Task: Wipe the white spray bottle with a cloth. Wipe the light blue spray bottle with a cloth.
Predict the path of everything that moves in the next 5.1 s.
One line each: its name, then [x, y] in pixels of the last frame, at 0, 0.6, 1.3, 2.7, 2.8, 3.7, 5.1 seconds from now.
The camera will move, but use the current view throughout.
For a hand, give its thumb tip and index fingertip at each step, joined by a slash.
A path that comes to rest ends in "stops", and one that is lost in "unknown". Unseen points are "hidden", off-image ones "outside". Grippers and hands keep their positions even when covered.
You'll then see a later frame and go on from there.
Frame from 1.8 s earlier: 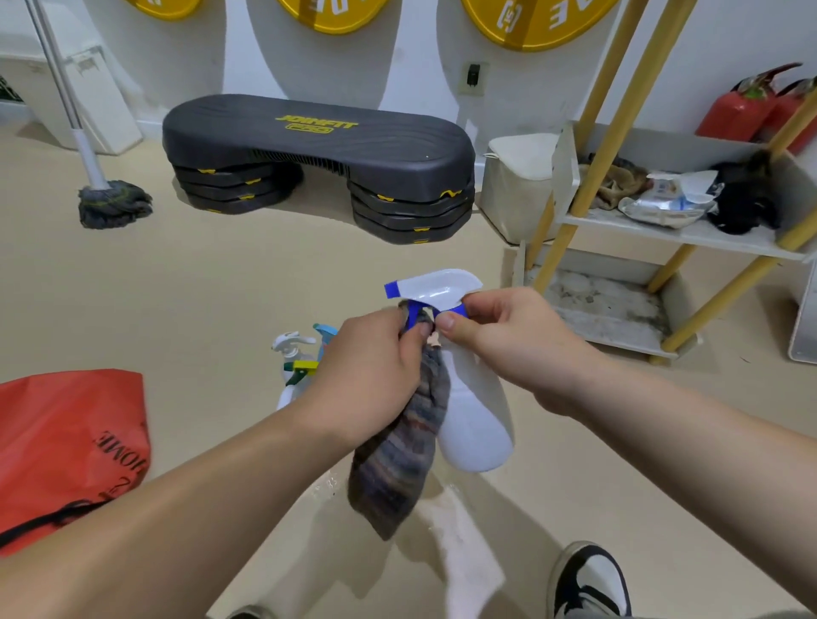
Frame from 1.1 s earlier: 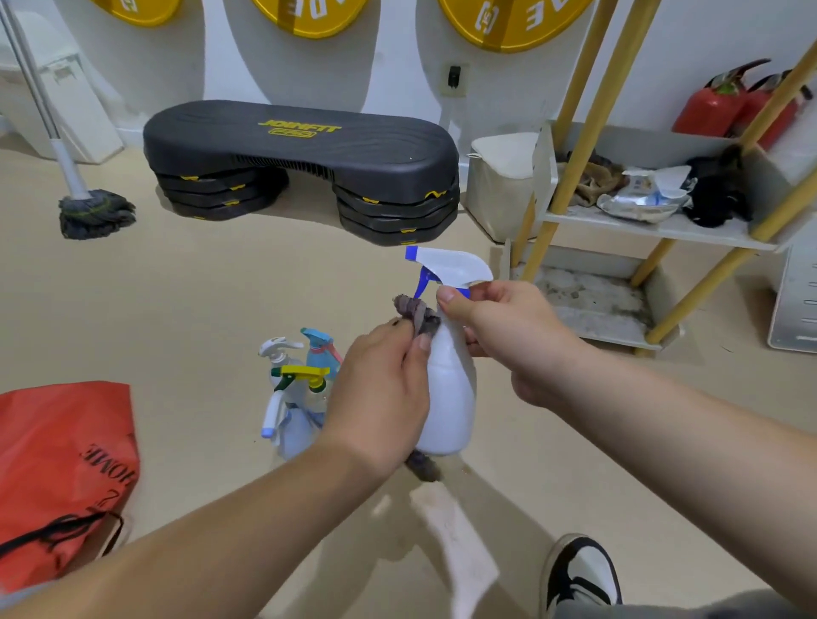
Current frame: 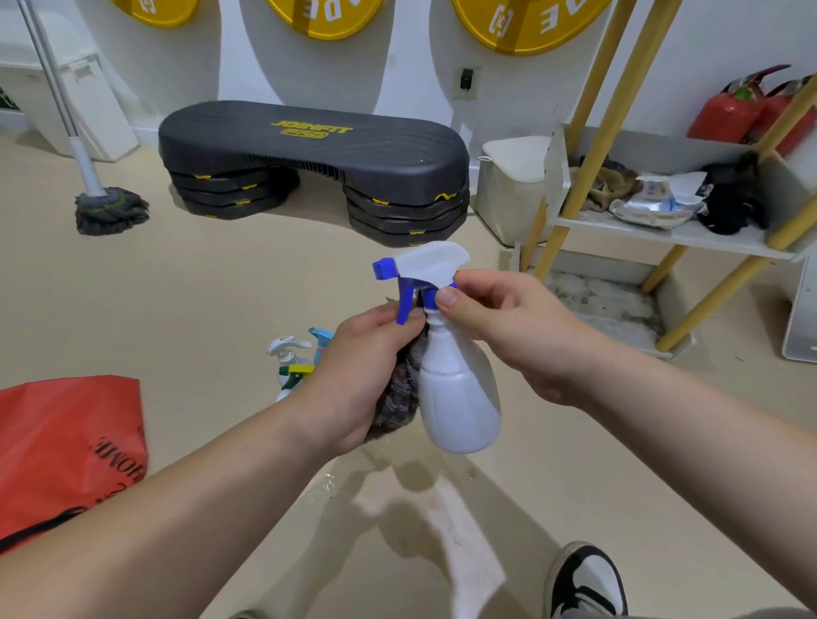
gray striped cloth: [400, 387] [401, 404] [461, 412] [524, 451] [523, 449] [340, 500] [273, 496]
white spray bottle with dark blue nozzle: [452, 366] [435, 352] [525, 373] [617, 420] [615, 422] [594, 432] [594, 432]
light blue spray bottle: [283, 396] [283, 396] [283, 396] [283, 396] [283, 396] [283, 396] [295, 424]
left hand: [422, 316]/[444, 305] [435, 319]/[427, 295] [480, 355]/[515, 336] [545, 416]/[530, 423] [547, 419]/[531, 419] [355, 435]/[358, 423] [295, 433]/[270, 443]
right hand: [433, 291]/[431, 317] [440, 338]/[400, 313] [509, 300]/[509, 300] [624, 413]/[632, 423] [609, 412]/[623, 431] [370, 391]/[385, 422] [359, 418]/[369, 439]

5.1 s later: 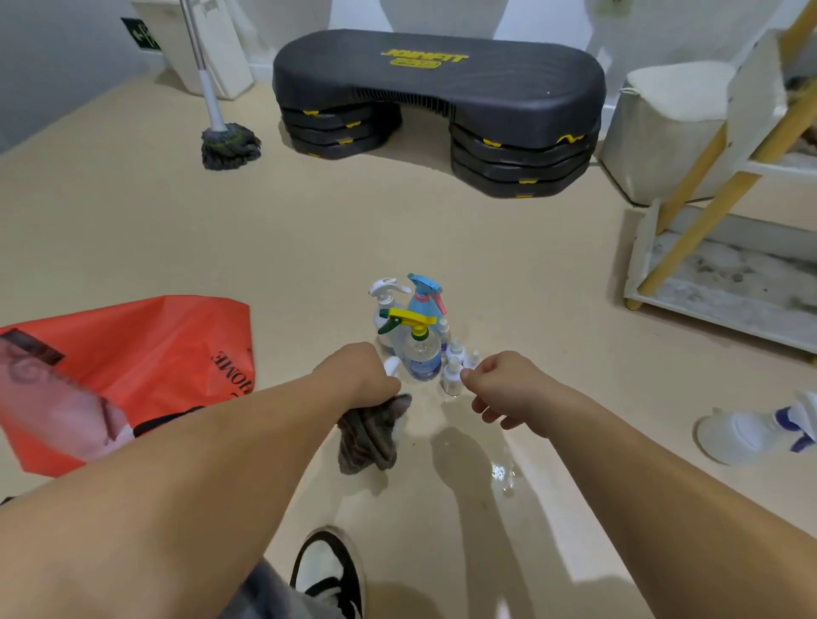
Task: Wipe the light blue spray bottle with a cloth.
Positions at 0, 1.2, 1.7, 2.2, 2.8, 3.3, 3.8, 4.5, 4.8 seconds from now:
gray striped cloth: [371, 431] [556, 366] [721, 269] [622, 324] [676, 337] [542, 319] [562, 275] [616, 226] [675, 402]
light blue spray bottle: [391, 366] [660, 335] [634, 397] [601, 383] [626, 423] [622, 354] [623, 377] [586, 390] [578, 372]
left hand: [395, 375]/[372, 380] [599, 262]/[585, 285] [750, 289]/[747, 305] [615, 257]/[654, 263] [664, 282]/[695, 261] [544, 213]/[585, 242] [554, 188]/[600, 214] [620, 234]/[671, 248] [603, 242]/[648, 285]
right hand: [464, 371]/[472, 394] [707, 307]/[681, 298] [635, 334]/[675, 338] [646, 347]/[636, 342] [639, 341]/[639, 346] [661, 335]/[631, 330] [656, 333]/[619, 333] [640, 280]/[616, 292] [637, 285]/[627, 281]

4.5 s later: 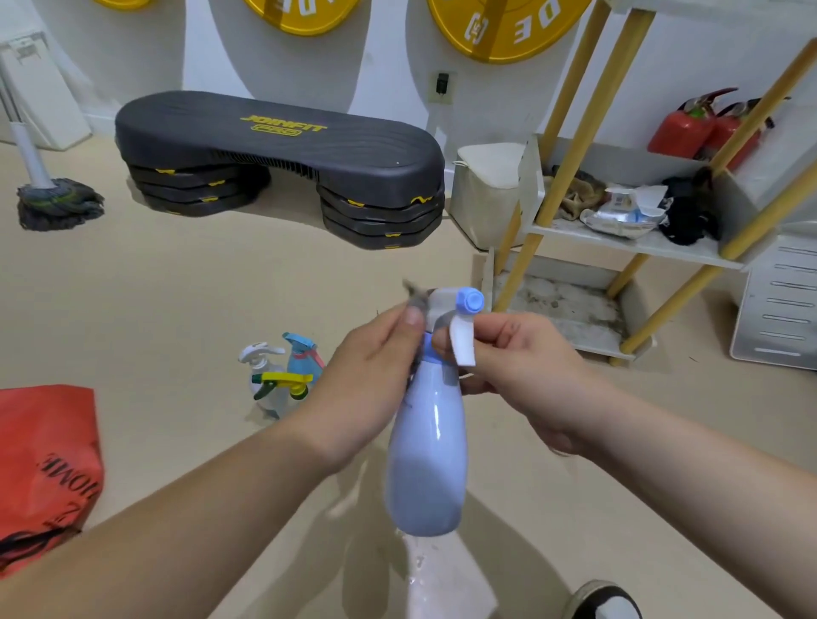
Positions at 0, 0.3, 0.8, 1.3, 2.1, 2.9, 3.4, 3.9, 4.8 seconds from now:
gray striped cloth: [416, 301] [471, 431] [387, 313] [402, 329] [434, 316] [472, 375] [459, 410] [452, 376] [411, 355]
light blue spray bottle: [429, 428] [423, 414] [416, 417] [432, 398] [437, 396] [492, 335] [475, 358] [447, 421] [460, 375]
left hand: [418, 309]/[456, 314] [412, 313]/[442, 344] [407, 293]/[425, 306] [364, 267]/[395, 299] [443, 309]/[453, 340] [489, 408]/[461, 338] [454, 366]/[451, 355] [431, 321]/[466, 332] [380, 306]/[400, 326]
right hand: [437, 341]/[424, 352] [433, 347]/[427, 344] [440, 339]/[422, 339] [475, 294]/[454, 323] [481, 279]/[459, 312] [510, 276]/[488, 304] [520, 274]/[493, 293] [477, 296]/[451, 322] [512, 273]/[490, 309]

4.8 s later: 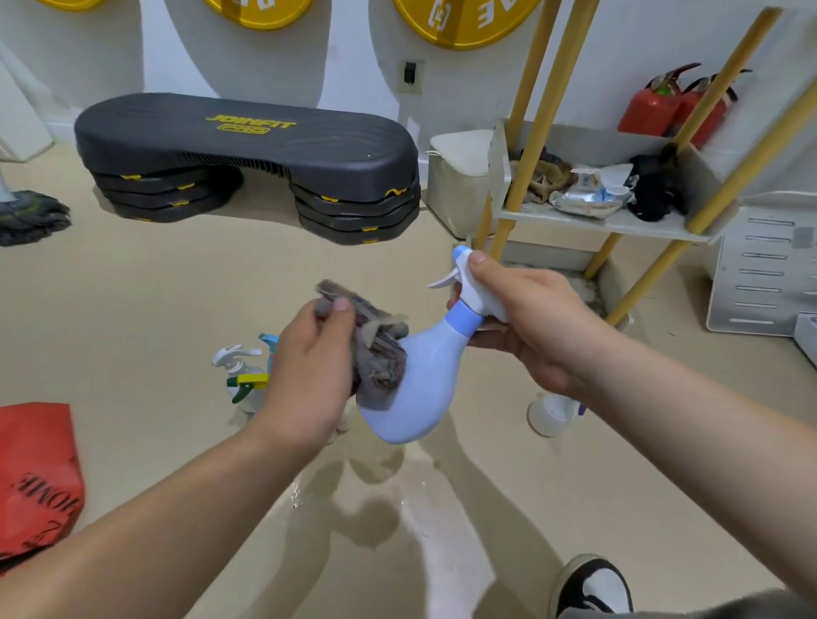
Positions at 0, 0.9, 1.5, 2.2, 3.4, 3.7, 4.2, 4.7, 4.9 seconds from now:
gray striped cloth: [374, 347] [472, 375] [432, 358] [385, 391] [450, 401] [417, 423] [419, 412] [388, 328] [361, 294]
light blue spray bottle: [426, 364] [478, 326] [467, 371] [449, 349] [451, 308] [442, 381] [449, 390] [405, 427] [401, 405]
left hand: [338, 300]/[361, 319] [461, 432]/[464, 357] [433, 386]/[439, 357] [353, 311]/[385, 339] [474, 434]/[473, 337] [413, 342]/[430, 382] [407, 358]/[425, 377] [397, 310]/[406, 323] [362, 286]/[380, 304]
right hand: [470, 258]/[453, 296] [480, 269]/[460, 292] [508, 274]/[486, 289] [529, 262]/[503, 270] [460, 279]/[443, 322] [445, 269]/[453, 330] [455, 272]/[445, 324] [433, 270]/[396, 317] [405, 308]/[385, 330]

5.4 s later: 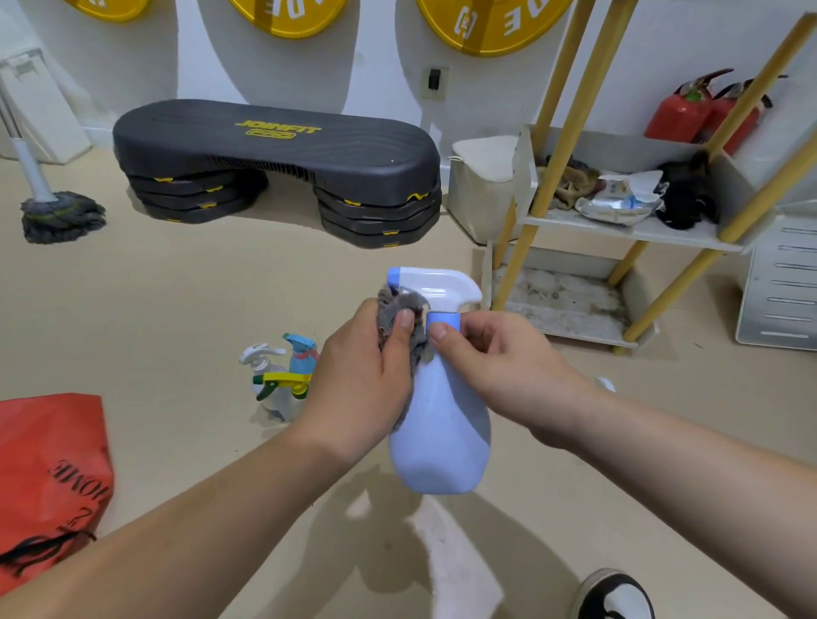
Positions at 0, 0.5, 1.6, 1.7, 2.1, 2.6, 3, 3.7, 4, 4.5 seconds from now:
gray striped cloth: [401, 313] [433, 341] [388, 341] [419, 343] [413, 376] [422, 386] [399, 354] [451, 382] [386, 367] [434, 374]
light blue spray bottle: [440, 402] [486, 438] [480, 431] [488, 430] [470, 426] [470, 407] [428, 412] [407, 422] [432, 415] [438, 360]
left hand: [400, 309]/[401, 332] [435, 351]/[440, 316] [392, 300]/[410, 306] [418, 355]/[443, 333] [408, 334]/[428, 329] [439, 349]/[445, 367] [441, 377]/[445, 346] [430, 333]/[449, 345] [398, 307]/[407, 337] [451, 381]/[438, 357]
right hand: [431, 324]/[447, 366] [452, 376]/[458, 391] [447, 371]/[476, 391] [448, 370]/[477, 392] [440, 355]/[449, 382] [453, 353]/[461, 360] [462, 385]/[407, 371] [449, 303]/[452, 331] [450, 310]/[457, 346] [441, 305]/[468, 337]

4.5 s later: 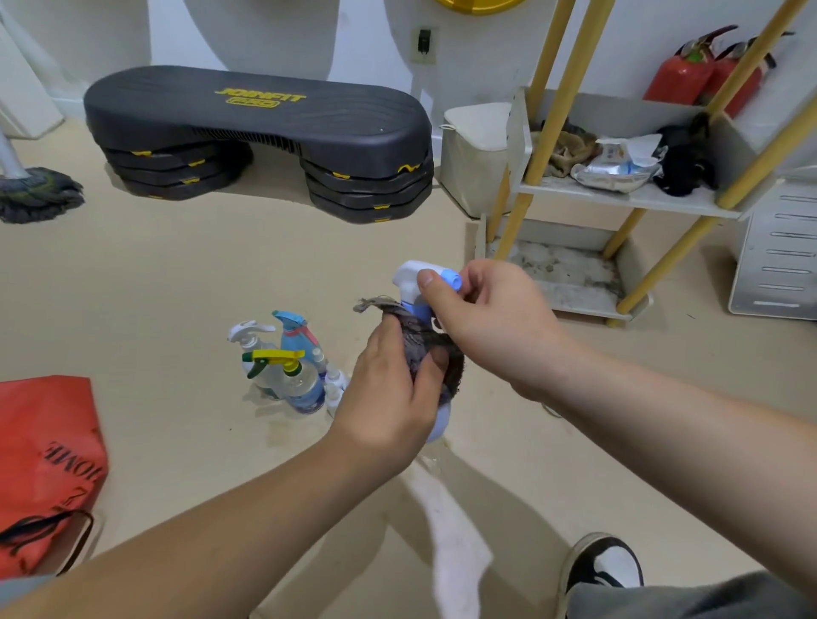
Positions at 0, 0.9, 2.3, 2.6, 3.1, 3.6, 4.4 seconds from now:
gray striped cloth: [424, 345] [422, 330] [387, 351] [381, 269] [399, 353] [404, 291] [377, 353]
light blue spray bottle: [428, 329] [411, 390] [436, 380] [416, 360] [448, 359] [447, 346] [416, 390]
left hand: [441, 351]/[428, 327] [410, 301]/[425, 331] [364, 277]/[396, 297] [376, 257]/[396, 277] [383, 298]/[397, 327] [390, 287]/[416, 290] [407, 314]/[441, 338]
right hand: [429, 273]/[458, 305] [448, 270]/[467, 315] [447, 335]/[418, 338] [441, 311]/[419, 320] [441, 292]/[431, 310] [436, 290]/[453, 321] [450, 281]/[466, 305]

